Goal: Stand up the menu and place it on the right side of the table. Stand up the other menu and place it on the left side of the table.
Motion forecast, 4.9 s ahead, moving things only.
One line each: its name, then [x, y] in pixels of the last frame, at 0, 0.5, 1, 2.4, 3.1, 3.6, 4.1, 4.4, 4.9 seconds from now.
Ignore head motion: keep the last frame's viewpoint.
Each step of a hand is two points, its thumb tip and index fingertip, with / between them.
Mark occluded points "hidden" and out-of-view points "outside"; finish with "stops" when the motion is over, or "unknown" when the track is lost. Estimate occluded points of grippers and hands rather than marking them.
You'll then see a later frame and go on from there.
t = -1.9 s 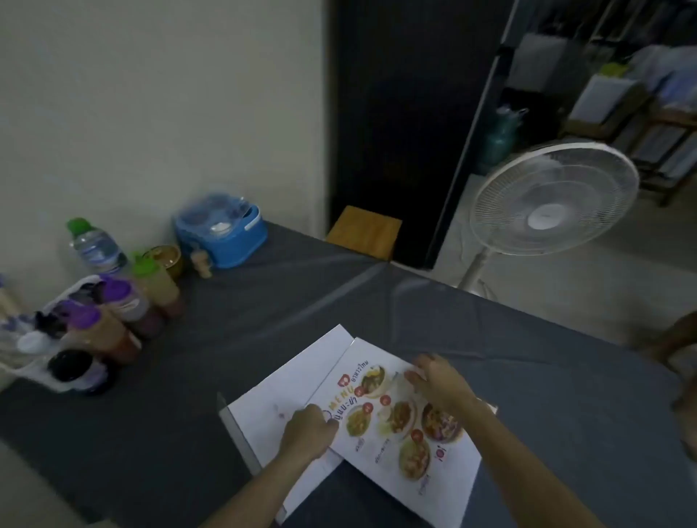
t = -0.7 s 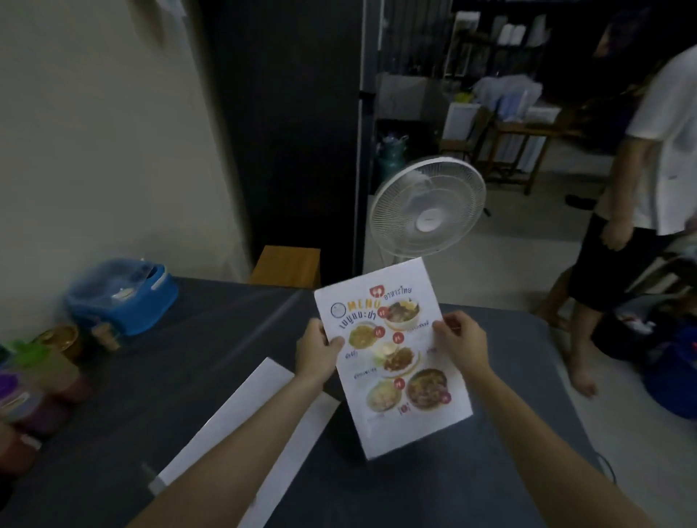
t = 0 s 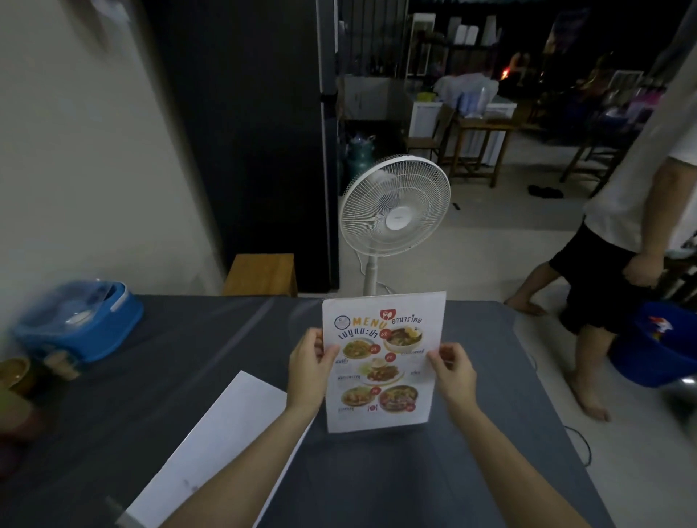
Chinese food menu in clear stand: [216, 457] [216, 457] [210, 467] [229, 471] [182, 438] [182, 415] [173, 398] [194, 386] [209, 380]
left hand: [335, 348]/[329, 346] [334, 357]/[329, 352] [296, 412]/[288, 382] [196, 463]/[186, 445] [217, 437]/[210, 422] [139, 395]/[157, 388] [125, 384]/[131, 381] [152, 366]/[157, 359] [169, 362]/[172, 357]
right hand: [432, 353]/[434, 354] [431, 359]/[431, 363] [400, 430]/[416, 416] [258, 455]/[286, 456] [257, 404]/[235, 402] [244, 397]/[255, 394] [255, 361]/[259, 358] [265, 353]/[267, 351] [274, 359]/[278, 357]

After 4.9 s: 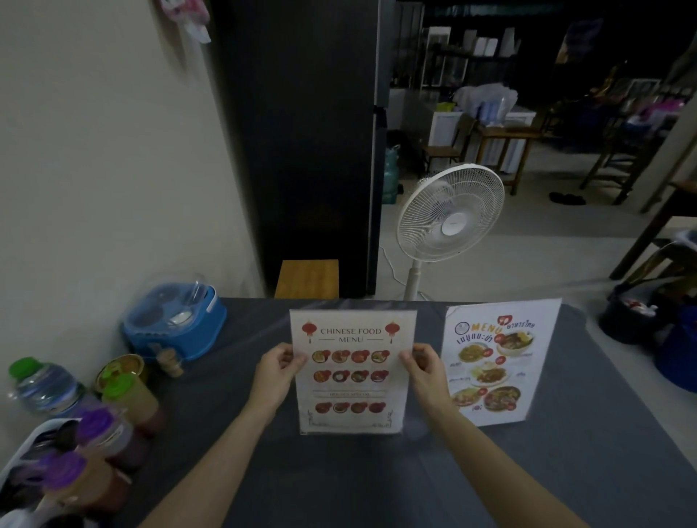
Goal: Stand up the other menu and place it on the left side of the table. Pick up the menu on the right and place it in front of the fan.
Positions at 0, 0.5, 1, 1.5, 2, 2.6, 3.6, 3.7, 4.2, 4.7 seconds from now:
Chinese food menu in clear stand: [352, 372] [350, 368] [288, 294] [263, 279] [266, 278] [265, 279] [260, 281] stops
left hand: [305, 356]/[305, 352] [298, 342]/[300, 338] [237, 271]/[236, 270] [216, 260]/[217, 259] [221, 259]/[223, 256] [216, 260]/[215, 258] [341, 410]/[327, 378] [356, 417]/[340, 383] [434, 420]/[417, 381] [470, 382]/[454, 367]
right hand: [404, 354]/[403, 353] [402, 339]/[399, 340] [329, 270]/[328, 272] [294, 254]/[295, 256] [296, 253]/[297, 256] [300, 258]/[304, 259] [357, 408]/[369, 369] [376, 417]/[385, 377] [492, 441]/[499, 406] [548, 377]/[567, 377]

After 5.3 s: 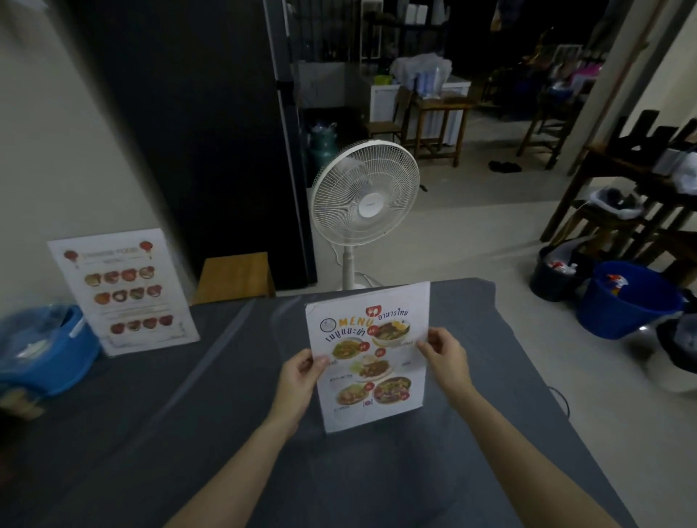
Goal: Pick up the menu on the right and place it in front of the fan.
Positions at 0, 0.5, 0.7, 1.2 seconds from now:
Thai food menu in clear stand: [371, 359] [416, 291] [434, 270] [450, 256]
left hand: [328, 356]/[333, 354] [376, 278]/[380, 277] [397, 260]/[399, 261] [412, 252]/[413, 251]
right hand: [420, 339]/[420, 336] [458, 280]/[458, 278] [473, 261]/[475, 258] [484, 250]/[486, 248]

